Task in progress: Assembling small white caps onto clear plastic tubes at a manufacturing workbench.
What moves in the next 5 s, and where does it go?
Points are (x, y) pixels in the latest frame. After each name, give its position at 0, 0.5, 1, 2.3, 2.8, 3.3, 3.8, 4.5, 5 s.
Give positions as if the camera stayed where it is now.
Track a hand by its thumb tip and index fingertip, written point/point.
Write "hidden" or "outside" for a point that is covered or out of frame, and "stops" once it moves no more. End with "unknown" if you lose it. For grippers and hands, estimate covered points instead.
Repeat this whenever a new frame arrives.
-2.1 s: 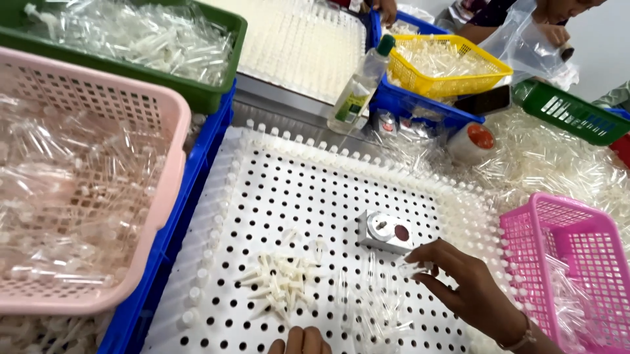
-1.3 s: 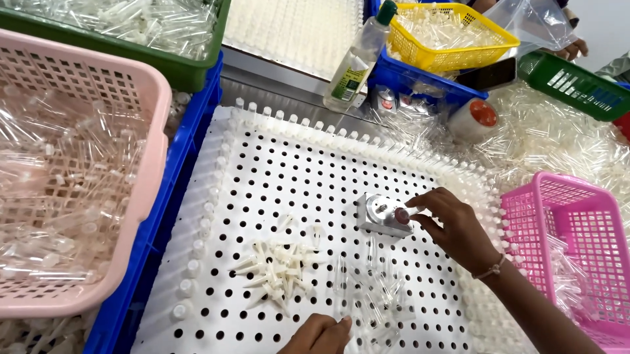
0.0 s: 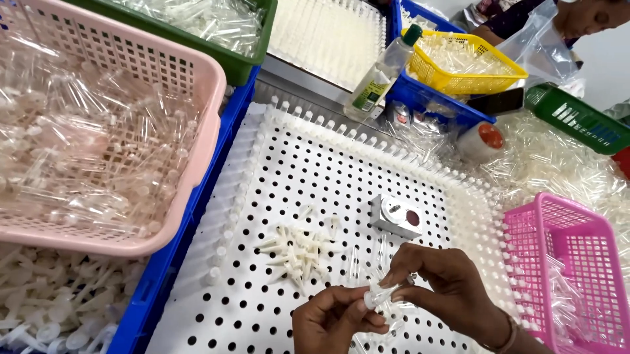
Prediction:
clear plastic tube: (388, 292) (372, 293) (219, 287) (208, 284) stops
small white cap: (371, 299) (356, 300) (212, 289) (204, 284) stops
clear plastic tube: hidden hidden hidden (431, 214) (424, 209) (412, 249) (396, 296) (280, 293) (248, 297)
small white cap: hidden hidden hidden hidden hidden (365, 304) (381, 303) (265, 299) (238, 301)
left hand: (362, 300)/(368, 293) (339, 312)/(341, 308) outside (344, 316)/(339, 312) (333, 319)/(337, 302) (360, 301)/(367, 287) (373, 302)/(378, 296) outside/(264, 313) outside/(286, 345)
right hand: (397, 299)/(391, 284) (376, 295)/(377, 282) (216, 312)/(205, 290) (430, 221)/(430, 208) (424, 216)/(427, 199) (421, 248)/(420, 237) (408, 297)/(405, 284) (277, 299)/(268, 279) (213, 320)/(189, 302)

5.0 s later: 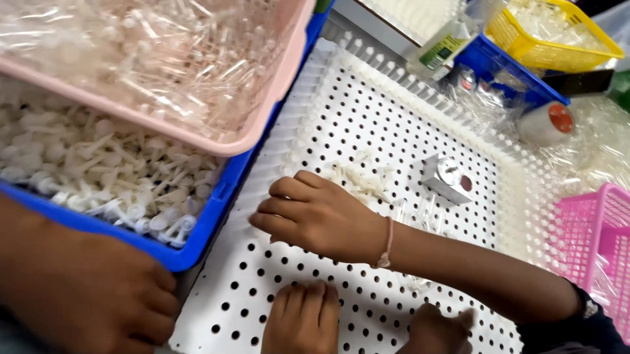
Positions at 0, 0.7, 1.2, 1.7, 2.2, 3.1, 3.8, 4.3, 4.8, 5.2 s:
clear plastic tube: (303, 231) (261, 226) stops
small white cap: (294, 231) (260, 224) stops
clear plastic tube: hidden hidden hidden hidden (436, 279) (474, 189) (443, 244) (437, 268) (316, 239) (252, 249)
small white cap: hidden hidden hidden hidden hidden hidden (411, 261) (419, 268) (301, 240) (247, 248)
left hand: (329, 299)/(327, 284) (329, 232)/(343, 197) (343, 215)/(348, 196) (366, 256)/(368, 232) (347, 265)/(360, 240) (372, 282)/(383, 261) (412, 251)/(418, 248) (417, 261)/(420, 259) (396, 333)/(394, 327) (372, 315)/(371, 290)
right hand: (276, 243)/(258, 222) (454, 267)/(455, 256) (444, 272)/(446, 258) (457, 281)/(455, 269) (455, 282)/(454, 274) (482, 190)/(482, 180) (465, 237)/(464, 223) (453, 268)/(449, 254) (323, 248)/(320, 230) (277, 255)/(257, 227)

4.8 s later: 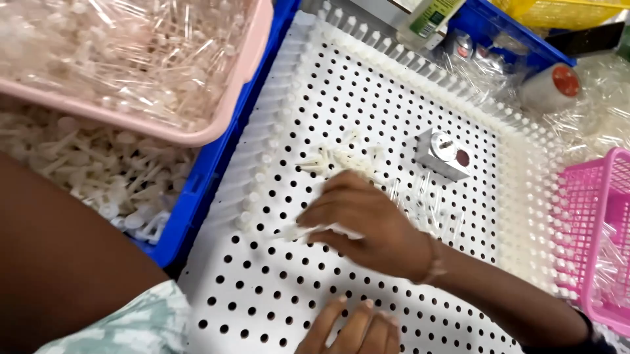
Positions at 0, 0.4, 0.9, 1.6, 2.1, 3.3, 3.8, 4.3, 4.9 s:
clear plastic tube: (307, 231) (240, 244) (241, 229) stops
small white cap: (290, 233) (234, 243) (238, 227) stops
clear plastic tube: hidden hidden hidden (487, 163) (481, 165) (423, 250) (260, 251) (234, 248) (234, 248)
small white cap: hidden hidden hidden hidden hidden (401, 254) (253, 252) (229, 248) (229, 248)
left hand: (390, 328)/(386, 323) (367, 308)/(366, 282) (323, 206)/(337, 186) (338, 213)/(348, 184) (360, 230)/(360, 228) (392, 255)/(398, 251) unknown
right hand: (307, 244)/(303, 225) (258, 253)/(234, 226) (400, 204)/(387, 197) (492, 168)/(492, 154) (487, 170)/(491, 151) (431, 256)/(430, 241) (274, 262)/(263, 245) (287, 245)/(268, 221) (408, 218)/(407, 203)

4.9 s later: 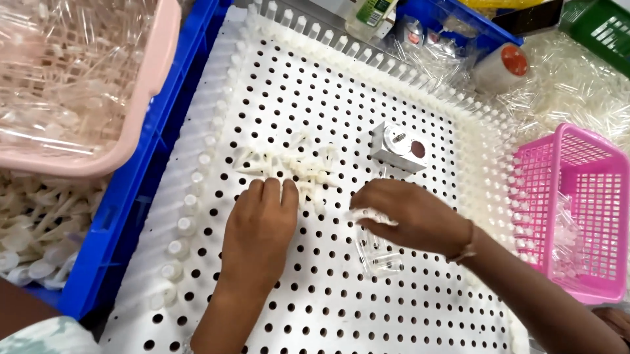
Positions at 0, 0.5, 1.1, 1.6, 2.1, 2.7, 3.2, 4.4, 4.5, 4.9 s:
clear plastic tube: (362, 215) (443, 146) (437, 150) (453, 166) (388, 247) (361, 259) (149, 333) hidden hidden hidden
small white cap: hidden hidden hidden hidden (365, 259) (344, 268) (141, 334) hidden hidden hidden
clear plastic tube: hidden hidden hidden hidden hidden hidden hidden (419, 190) (431, 187) (440, 181)
left hand: (272, 216)/(285, 186) (294, 247)/(305, 233) (321, 258)/(326, 239) (320, 275)/(324, 270) (355, 257)/(360, 253) (335, 276)/(334, 279) outside/(361, 342) (258, 222)/(271, 202) (275, 221)/(286, 202) (326, 256)/(327, 246)
right hand: (365, 224)/(362, 210) (447, 155)/(451, 138) (434, 160)/(438, 142) (449, 177)/(456, 160) (399, 255)/(397, 233) (377, 252)/(372, 238) (176, 343)/(160, 334) (410, 200)/(409, 186) (425, 195)/(421, 183) (438, 189)/(431, 178)

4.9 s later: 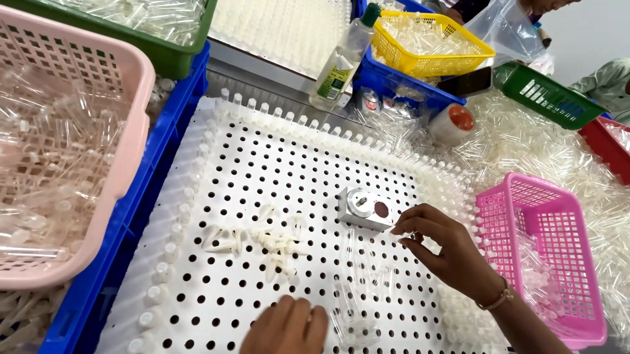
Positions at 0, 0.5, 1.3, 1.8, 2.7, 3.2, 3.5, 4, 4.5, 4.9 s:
clear plastic tube: (405, 235) (404, 225) (392, 207) (370, 274) (358, 301) outside outside outside hidden hidden
small white cap: hidden hidden hidden (348, 296) (342, 310) outside outside outside hidden hidden
clear plastic tube: hidden hidden hidden hidden hidden hidden hidden hidden (375, 234) (408, 201)
left hand: (306, 325)/(306, 314) (311, 332)/(302, 321) (337, 324)/(342, 308) (336, 299)/(342, 291) (335, 328)/(338, 320) unknown
right hand: (405, 243)/(396, 233) (402, 236)/(400, 221) (389, 214)/(387, 198) (386, 272)/(381, 259) (368, 302)/(369, 296) outside outside (358, 232)/(350, 229) (369, 243)/(364, 227) (410, 209)/(403, 199)

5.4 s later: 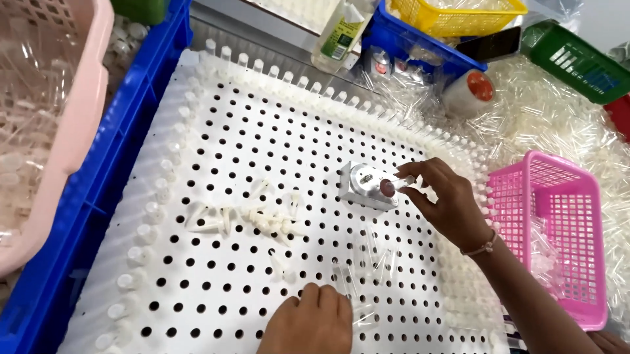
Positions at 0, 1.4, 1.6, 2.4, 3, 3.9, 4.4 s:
clear plastic tube: (401, 183) (360, 317) (337, 339) hidden hidden hidden hidden
small white cap: hidden (343, 326) (310, 344) hidden hidden hidden hidden
clear plastic tube: hidden hidden hidden hidden hidden (405, 177) (417, 194)
left hand: (329, 319)/(324, 307) (332, 334)/(336, 327) outside/(269, 333) (324, 322)/(323, 291) (286, 283)/(297, 265) (339, 299)/(349, 282) (357, 272)/(363, 263)
right hand: (402, 191)/(402, 173) (375, 309)/(373, 298) outside/(337, 340) outside/(229, 348) (344, 263)/(343, 241) (411, 181)/(409, 170) (414, 198)/(415, 186)

